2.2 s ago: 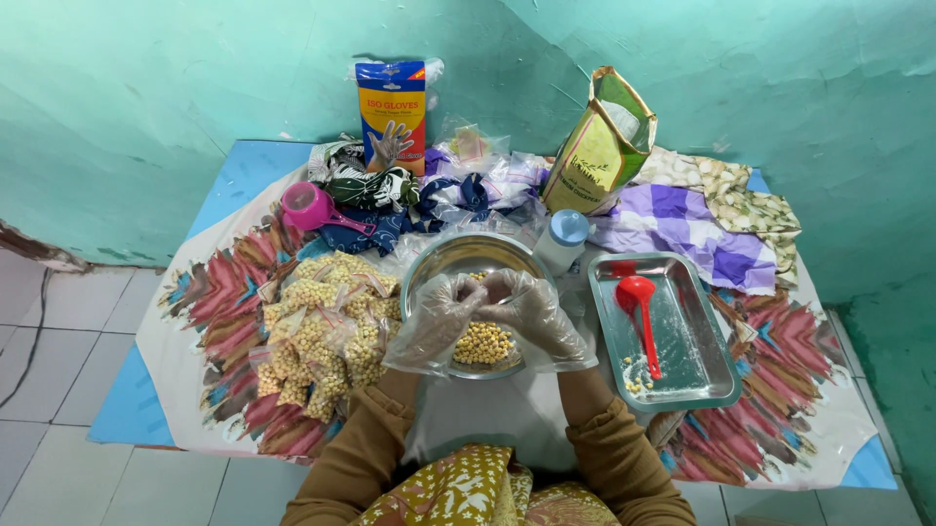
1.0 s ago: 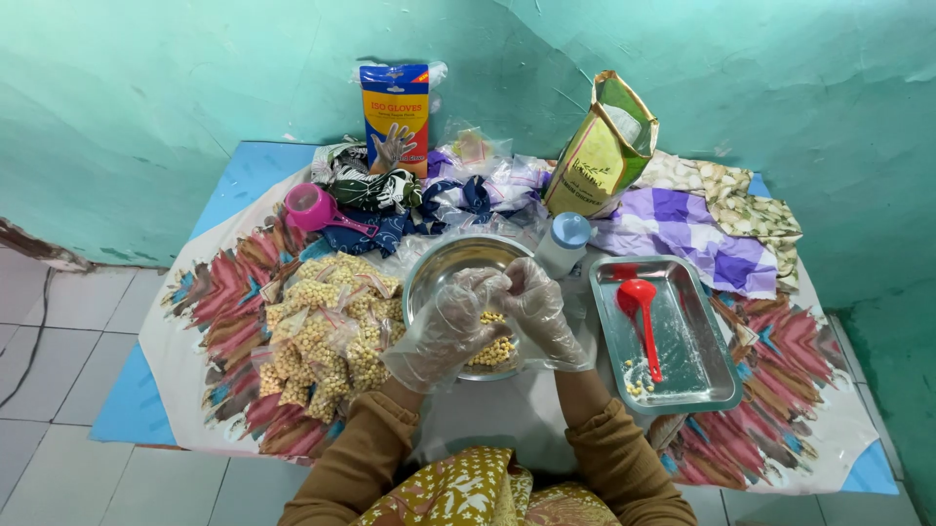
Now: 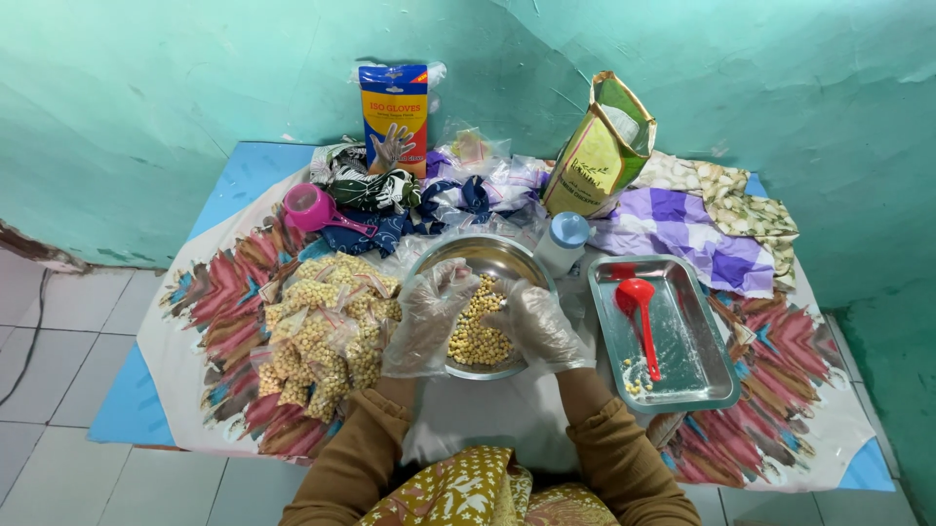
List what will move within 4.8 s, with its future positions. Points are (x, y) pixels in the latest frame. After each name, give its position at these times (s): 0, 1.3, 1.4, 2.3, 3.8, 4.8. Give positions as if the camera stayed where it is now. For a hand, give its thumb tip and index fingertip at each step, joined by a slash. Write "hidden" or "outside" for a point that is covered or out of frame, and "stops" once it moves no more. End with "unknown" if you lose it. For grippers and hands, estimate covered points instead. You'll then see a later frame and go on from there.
small clear plastic zip bag: (455, 281) (467, 299) (467, 300) (451, 282) (446, 277) (465, 296)
left hand: (485, 282)/(467, 263) (498, 307)/(488, 281) (497, 306)/(487, 282) (475, 288)/(459, 263) (464, 274)/(451, 256) (503, 295)/(492, 271)
right hand: (485, 308)/(494, 284) (468, 300)/(464, 291) (468, 300)/(464, 290) (474, 342)/(470, 338) (460, 356)/(460, 338) (469, 297)/(476, 289)

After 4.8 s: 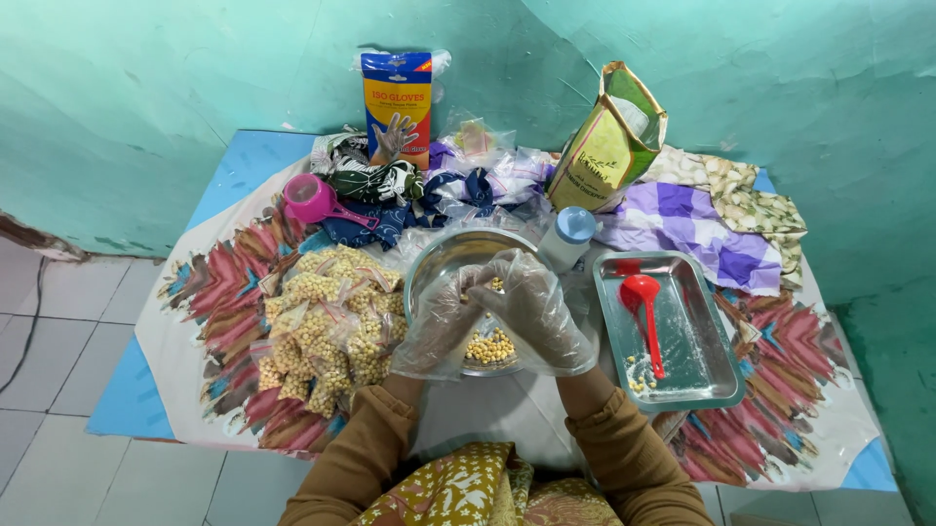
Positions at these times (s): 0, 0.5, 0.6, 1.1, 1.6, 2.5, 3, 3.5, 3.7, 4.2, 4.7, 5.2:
small clear plastic zip bag: (468, 291) (468, 292) (468, 281) (461, 273) (471, 281) (472, 287) (477, 267) (464, 262) (468, 260) (495, 267) (495, 256) (476, 230)
left hand: (506, 290)/(495, 265) (499, 287)/(486, 272) (497, 284)/(483, 272) (485, 272)/(475, 261) (499, 284)/(490, 279) (502, 286)/(488, 277) (503, 280)/(497, 265) (490, 269)/(483, 252) (496, 264)/(489, 248) (518, 281)/(516, 270) (517, 270)/(516, 260) (499, 239)/(495, 220)
right hand: (472, 292)/(479, 284) (478, 282)/(486, 277) (488, 272)/(488, 260) (476, 345)/(488, 332) (491, 298)/(487, 290) (483, 291)/(485, 285) (471, 324)/(485, 296) (484, 347)/(485, 349) (493, 302)/(489, 306) (503, 264)/(499, 258) (504, 255)/(502, 244) (469, 355)/(477, 321)

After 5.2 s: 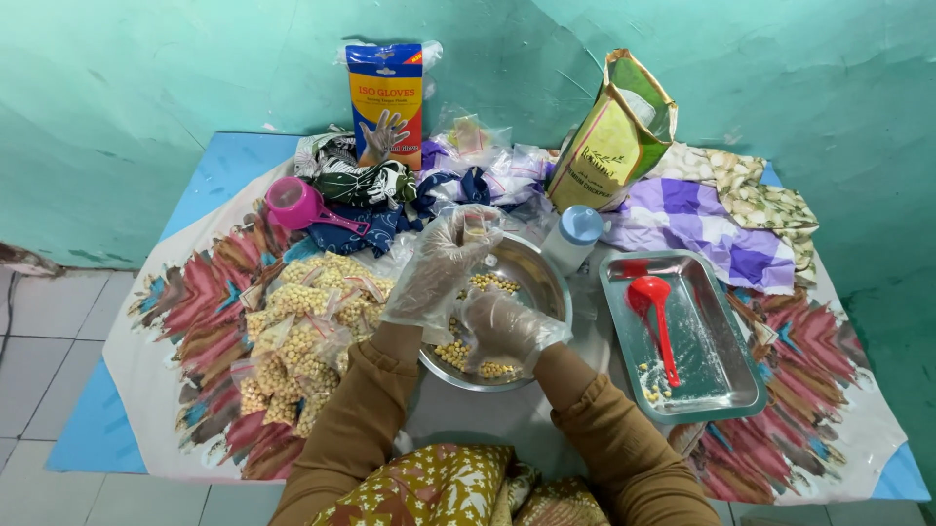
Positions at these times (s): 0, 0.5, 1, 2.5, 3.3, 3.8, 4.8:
small clear plastic zip bag: (475, 229) (475, 236) (493, 258) (469, 284) (469, 300) (451, 303) (475, 305)
left hand: (501, 239)/(495, 218) (499, 252)/(496, 233) (503, 273)/(499, 267) (491, 293)/(476, 279) (493, 307)/(487, 285) (451, 287)/(467, 302) (485, 291)/(483, 293)
right hand: (469, 365)/(477, 328) (499, 302)/(498, 308) (497, 267)/(495, 256) (483, 301)/(487, 290) (472, 299)/(477, 287) (449, 292)/(460, 303) (483, 293)/(487, 286)

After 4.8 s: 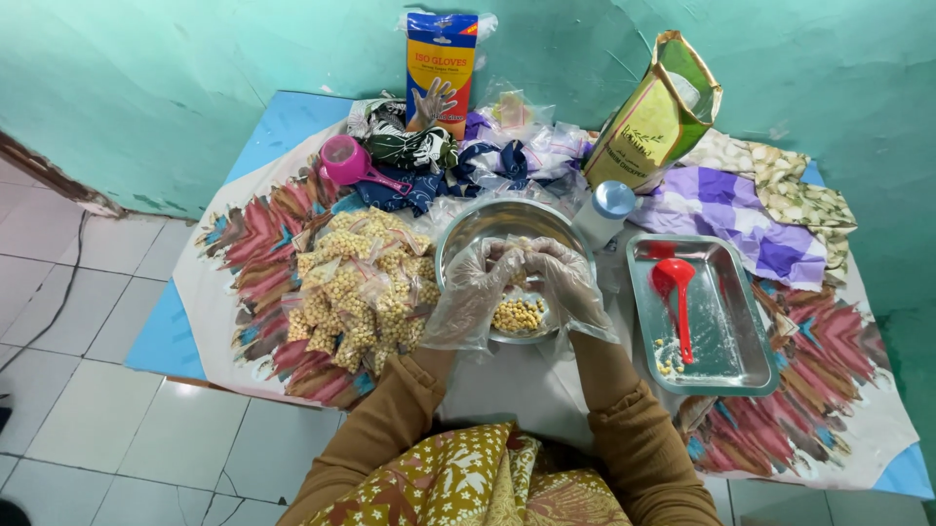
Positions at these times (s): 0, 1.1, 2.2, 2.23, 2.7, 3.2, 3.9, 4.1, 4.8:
small clear plastic zip bag: (510, 266) (510, 265) (510, 266) (510, 267) (509, 265) (462, 263) (376, 266) (378, 264) hidden
left hand: (524, 251)/(520, 253) (521, 260)/(518, 253) (516, 256)/(515, 260) (514, 255)/(513, 260) (516, 253)/(513, 249) (465, 249)/(461, 244) (369, 261)/(357, 261) (371, 258)/(371, 259) (480, 177)/(477, 162)
right hand: (519, 257)/(523, 252) (517, 262)/(521, 254) (509, 262)/(516, 260) (510, 261)/(518, 262) (510, 259)/(515, 257) (461, 251)/(463, 240) (405, 292)/(401, 287) (418, 285)/(412, 283) (511, 178)/(506, 155)

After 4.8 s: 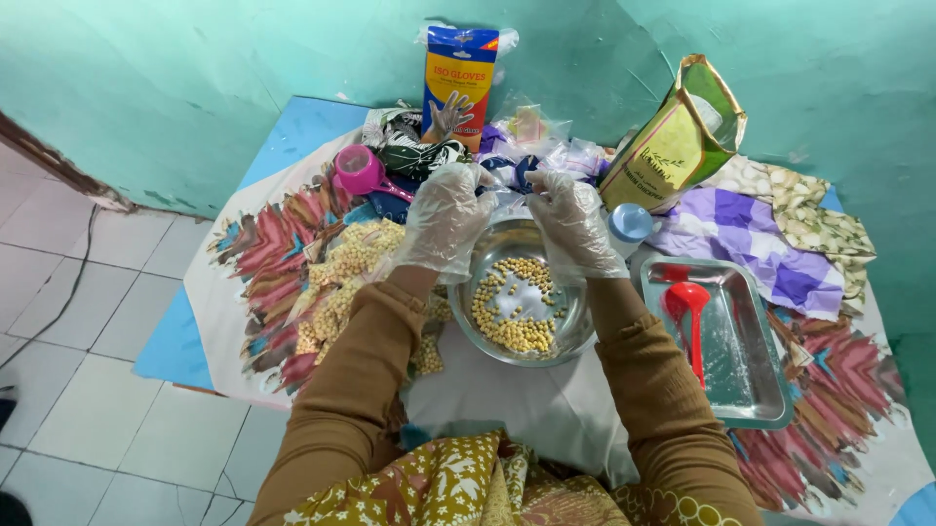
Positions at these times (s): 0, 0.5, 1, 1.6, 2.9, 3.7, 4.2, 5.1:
small clear plastic zip bag: hidden (508, 185) (526, 171) (541, 253) (527, 251) (506, 241) (511, 242) (514, 242)
left hand: (494, 198)/(492, 182) (505, 190)/(515, 184) (500, 179)/(500, 149) (530, 254)/(528, 251) (533, 274)/(518, 235) (532, 258)/(516, 228) (528, 260)/(519, 232) (538, 264)/(530, 226)
right hand: (525, 200)/(521, 177) (506, 200)/(505, 190) (532, 181)/(532, 172) (556, 254)/(556, 237) (536, 264)/(538, 253) (502, 320)/(508, 284) (515, 346)/(515, 321) (526, 308)/(520, 302)

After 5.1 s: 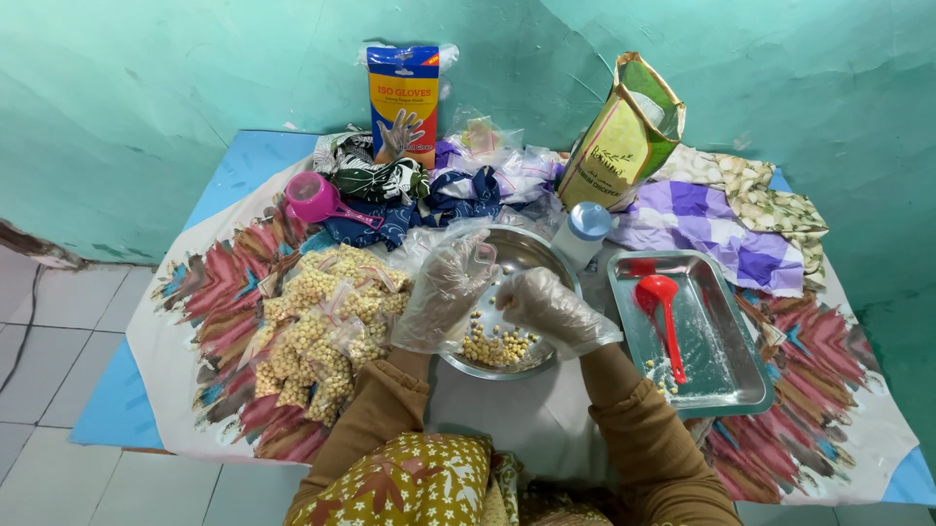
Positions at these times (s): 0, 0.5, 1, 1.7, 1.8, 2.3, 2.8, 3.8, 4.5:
small clear plastic zip bag: (477, 250) (489, 266) (487, 262) (475, 249) (477, 252) (489, 261) (489, 271) (474, 253) (492, 267)
right hand: (498, 316)/(491, 311) (497, 272)/(494, 256) (508, 271)/(505, 264) (477, 347)/(471, 334) (485, 344)/(477, 340) (510, 269)/(506, 257) (489, 277)/(489, 258) (486, 338)/(481, 328) (498, 267)/(497, 261)

